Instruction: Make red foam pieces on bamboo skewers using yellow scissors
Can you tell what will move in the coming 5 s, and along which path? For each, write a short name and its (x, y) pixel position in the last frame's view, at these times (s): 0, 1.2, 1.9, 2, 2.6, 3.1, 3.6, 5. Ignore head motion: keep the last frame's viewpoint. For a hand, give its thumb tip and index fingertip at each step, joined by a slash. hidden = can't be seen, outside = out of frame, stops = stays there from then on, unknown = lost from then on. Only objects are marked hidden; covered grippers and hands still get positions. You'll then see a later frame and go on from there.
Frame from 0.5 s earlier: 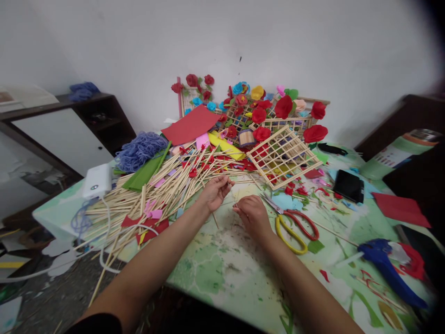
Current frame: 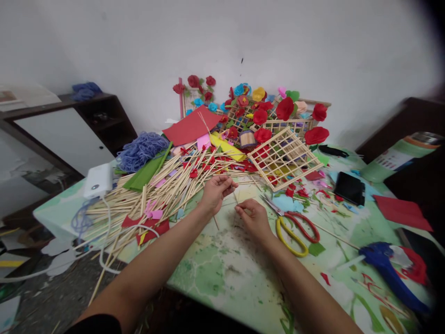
yellow and red handled scissors: (289, 225) (289, 225) (289, 225) (289, 225) (285, 222) (283, 220) (296, 215) (275, 234)
bunch of thin bamboo skewers: (231, 185) (224, 180) (224, 181) (221, 178) (217, 176) (225, 185) (230, 188) (250, 209)
left hand: (234, 179)/(231, 180) (225, 172)/(225, 174) (225, 173)/(226, 174) (223, 171)/(223, 173) (220, 169)/(219, 171) (228, 177)/(228, 177) (239, 185)/(238, 187) (255, 209)/(255, 211)
right hand: (236, 207)/(235, 211) (232, 216)/(234, 225) (232, 215)/(235, 224) (232, 214)/(234, 223) (286, 224)/(288, 221) (286, 224)/(291, 216) (290, 220)/(296, 208) (264, 235)/(266, 210)

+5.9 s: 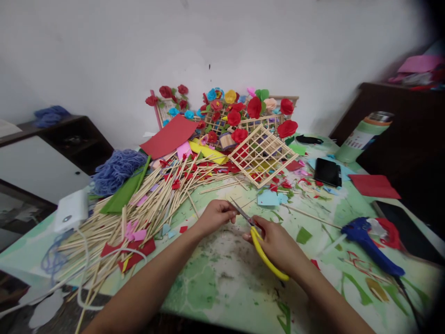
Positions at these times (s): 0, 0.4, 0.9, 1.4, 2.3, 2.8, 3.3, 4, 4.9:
yellow and red handled scissors: (259, 237) (265, 232) (274, 236) (280, 239) stops
bunch of thin bamboo skewers: (232, 213) (236, 220) (215, 204) (215, 205) (218, 207) (220, 202) (216, 203) (219, 208) (225, 205)
left hand: (238, 214)/(236, 220) (244, 220)/(242, 222) (220, 192)/(221, 192) (219, 193)/(220, 192) (220, 194)/(221, 194) (221, 192)/(223, 194) (217, 190)/(217, 188) (224, 194)/(224, 193) (224, 195)/(225, 196)
right hand: (251, 235)/(250, 227) (249, 231)/(264, 241) (281, 240)/(274, 228) (259, 201)/(257, 203) (264, 210)/(262, 212) (222, 203)/(222, 206) (220, 207)/(219, 208) (219, 218)/(217, 221) (230, 213)/(230, 217)

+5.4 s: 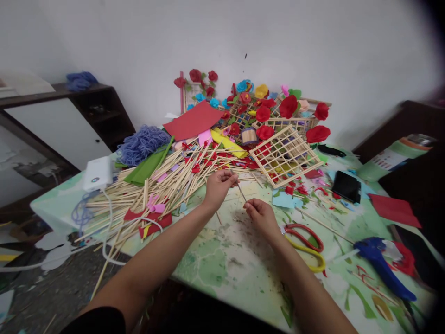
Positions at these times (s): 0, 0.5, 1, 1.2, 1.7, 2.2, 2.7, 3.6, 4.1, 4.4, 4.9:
bunch of thin bamboo skewers: (241, 192) (241, 195) (236, 190) (241, 194) (241, 196) (231, 185) (240, 197) (250, 193) (260, 198) (261, 199) (258, 194)
left hand: (238, 174)/(236, 179) (241, 178)/(239, 179) (239, 177)/(235, 179) (242, 180)/(239, 182) (244, 182)/(240, 185) (235, 174)/(232, 175) (240, 198)/(238, 200) (246, 196)/(247, 197) (262, 205)/(264, 206) (264, 206)/(267, 205) (256, 199)/(259, 197)
right hand: (245, 205)/(244, 210) (243, 207)/(240, 213) (259, 202)/(258, 208) (311, 202)/(305, 201) (325, 214)/(320, 213) (319, 206)/(319, 207) (274, 200)/(272, 203) (263, 200)/(261, 198) (265, 198)/(260, 208) (264, 199)/(257, 203) (259, 198)/(269, 181)

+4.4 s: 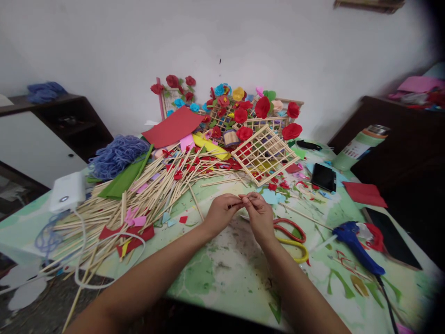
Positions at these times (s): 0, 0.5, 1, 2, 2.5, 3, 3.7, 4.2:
bunch of thin bamboo skewers: (242, 199) (238, 194) (235, 196) (229, 199) (238, 203) (230, 194) (223, 197) (224, 197)
left hand: (245, 205)/(248, 204) (237, 200)/(241, 197) (232, 207)/(240, 204) (225, 184)/(226, 185) (239, 198)/(238, 198) (234, 194)/(234, 195) (220, 181)/(221, 180) (205, 171)/(206, 178)
right hand: (245, 199)/(239, 203) (239, 198)/(247, 181) (234, 208)/(240, 184) (248, 197)/(238, 197) (269, 199)/(250, 197) (233, 204)/(230, 211) (226, 210)/(224, 218) (228, 210)/(227, 217)

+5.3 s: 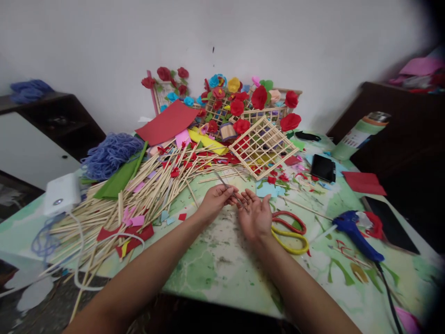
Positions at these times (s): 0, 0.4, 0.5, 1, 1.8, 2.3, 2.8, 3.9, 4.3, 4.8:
bunch of thin bamboo skewers: (227, 188) (228, 193) (230, 194) (227, 190) (228, 188) (230, 193) (234, 195) (242, 205) stops
left hand: (235, 189)/(238, 191) (232, 187)/(234, 189) (230, 185)/(231, 186) (207, 172)/(204, 180) (229, 185)/(230, 188) (233, 190)/(231, 191) (239, 197)/(236, 196) (245, 205)/(242, 206) stops
right hand: (269, 193)/(249, 192) (236, 200)/(234, 208) (235, 200)/(233, 208) (234, 200)/(234, 208) (232, 204)/(228, 209) (230, 209)/(228, 215) (231, 206)/(226, 210) (247, 196)/(246, 200) stops

